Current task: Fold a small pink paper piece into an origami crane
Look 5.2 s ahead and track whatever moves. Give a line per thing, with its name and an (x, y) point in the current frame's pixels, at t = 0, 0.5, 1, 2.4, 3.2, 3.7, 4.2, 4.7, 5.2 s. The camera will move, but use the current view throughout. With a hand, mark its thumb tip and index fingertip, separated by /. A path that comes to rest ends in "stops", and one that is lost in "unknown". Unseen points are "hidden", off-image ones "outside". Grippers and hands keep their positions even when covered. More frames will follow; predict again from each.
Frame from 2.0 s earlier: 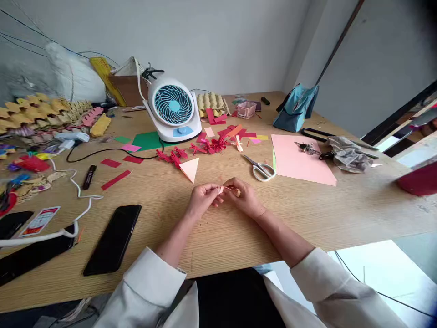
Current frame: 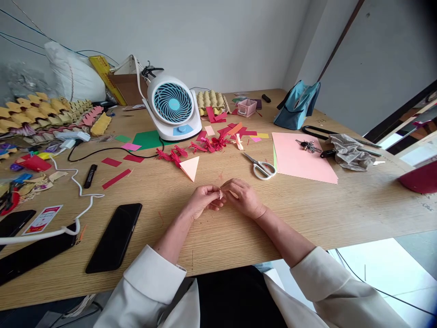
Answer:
left hand: (226, 193)/(223, 195) (222, 191)/(216, 189) (222, 190)/(223, 188) (220, 187)/(216, 191) (218, 187)/(215, 192) (220, 190)/(217, 192) (218, 188)/(215, 191) stops
right hand: (225, 192)/(221, 194) (226, 190)/(224, 192) (226, 185)/(228, 189) (222, 191)/(226, 194) (219, 192)/(228, 195) (221, 195)/(225, 195) (221, 193)/(229, 195) stops

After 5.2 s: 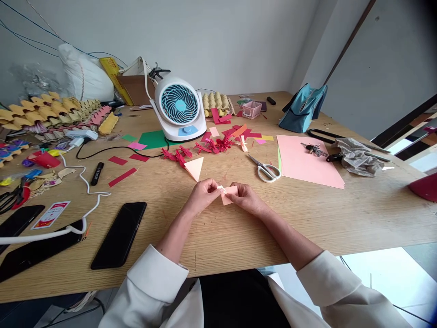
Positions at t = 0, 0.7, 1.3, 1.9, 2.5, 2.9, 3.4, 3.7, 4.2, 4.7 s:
left hand: (224, 189)/(217, 193) (222, 188)/(216, 190) (228, 191)/(221, 195) (223, 186)/(219, 189) (223, 188)/(220, 192) (222, 189)/(219, 192) (224, 192)/(218, 194) (224, 193)/(216, 196) (228, 189)/(225, 188) (225, 188)/(223, 191)
right hand: (224, 196)/(234, 197) (229, 186)/(231, 186) (211, 199)/(217, 176) (226, 191)/(230, 196) (224, 195)/(232, 198) (224, 195)/(232, 198) (224, 197)/(232, 200) (225, 198)/(232, 201) (227, 191)/(232, 195) (224, 192)/(229, 195)

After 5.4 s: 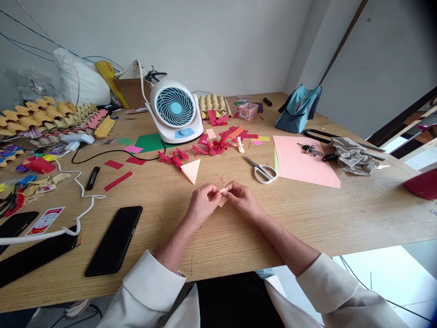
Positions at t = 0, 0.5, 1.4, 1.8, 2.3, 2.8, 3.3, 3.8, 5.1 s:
right hand: (222, 191)/(224, 194) (223, 190)/(223, 192) (219, 193)/(224, 196) (219, 194)/(225, 199) (218, 199)/(226, 203) (220, 194)/(227, 199) (220, 196)/(226, 200) (217, 197)/(225, 201) (214, 198)/(222, 201)

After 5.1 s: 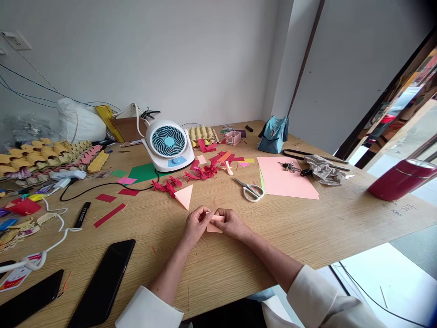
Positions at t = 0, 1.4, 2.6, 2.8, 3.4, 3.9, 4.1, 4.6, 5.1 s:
small pink paper piece: (215, 223) (215, 219) (218, 225) (218, 225) (215, 222) (212, 215) (213, 214) (211, 215) (214, 213)
left hand: (213, 213)/(210, 218) (213, 211)/(212, 217) (218, 219)/(212, 225) (218, 220)/(213, 225) (218, 218)/(214, 222) (213, 212)/(209, 217) stops
right hand: (208, 221)/(216, 224) (212, 214)/(217, 218) (211, 214)/(216, 216) (213, 212)/(217, 215) (216, 209)/(218, 214) (213, 214)/(218, 218) (216, 210)/(220, 213) (214, 215)/(220, 216) (220, 213)/(220, 216)

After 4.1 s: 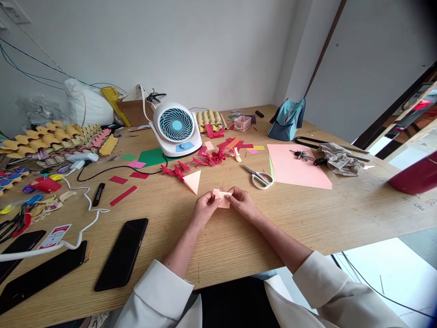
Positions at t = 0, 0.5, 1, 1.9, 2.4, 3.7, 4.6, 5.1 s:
small pink paper piece: (222, 199) (220, 199) (223, 198) (234, 215) stops
left hand: (223, 198)/(219, 202) (221, 197)/(217, 200) (220, 198)/(219, 199) (226, 213)/(228, 218) (234, 221)/(233, 220) (232, 217)/(233, 216) (230, 231)/(239, 221) (233, 238)/(238, 222)
right hand: (224, 194)/(229, 199) (223, 199)/(228, 201) (229, 198)/(229, 201) (241, 213)/(240, 216) (239, 222)/(242, 221) (243, 219)/(241, 221) (252, 228)/(244, 228) (249, 230)/(236, 223)

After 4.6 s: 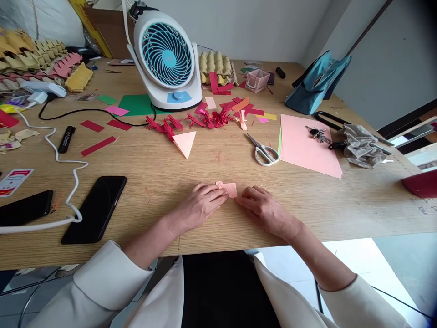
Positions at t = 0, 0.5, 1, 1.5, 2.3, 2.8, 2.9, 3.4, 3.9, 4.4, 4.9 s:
small pink paper piece: (228, 190) (227, 190) (227, 190) (228, 191) (220, 174) (219, 178) (219, 177) (222, 177) (225, 173) (218, 168) (219, 167)
left hand: (219, 205)/(230, 196) (221, 212)/(229, 197) (219, 216)/(228, 195) (219, 216)/(228, 197) (218, 170)/(212, 177) (220, 172)/(213, 180) (219, 172)/(214, 179) (222, 175)/(211, 182) (220, 174)/(215, 179) (218, 170)/(212, 175) (220, 174)/(216, 177)
right hand: (244, 206)/(234, 204) (240, 207)/(227, 198) (243, 210)/(234, 205) (233, 192)/(236, 190) (220, 169)/(224, 176) (218, 174)/(222, 177) (219, 174)/(223, 177) (219, 173)/(226, 176) (226, 166)/(231, 171) (230, 165)/(230, 159) (224, 176)/(222, 175)

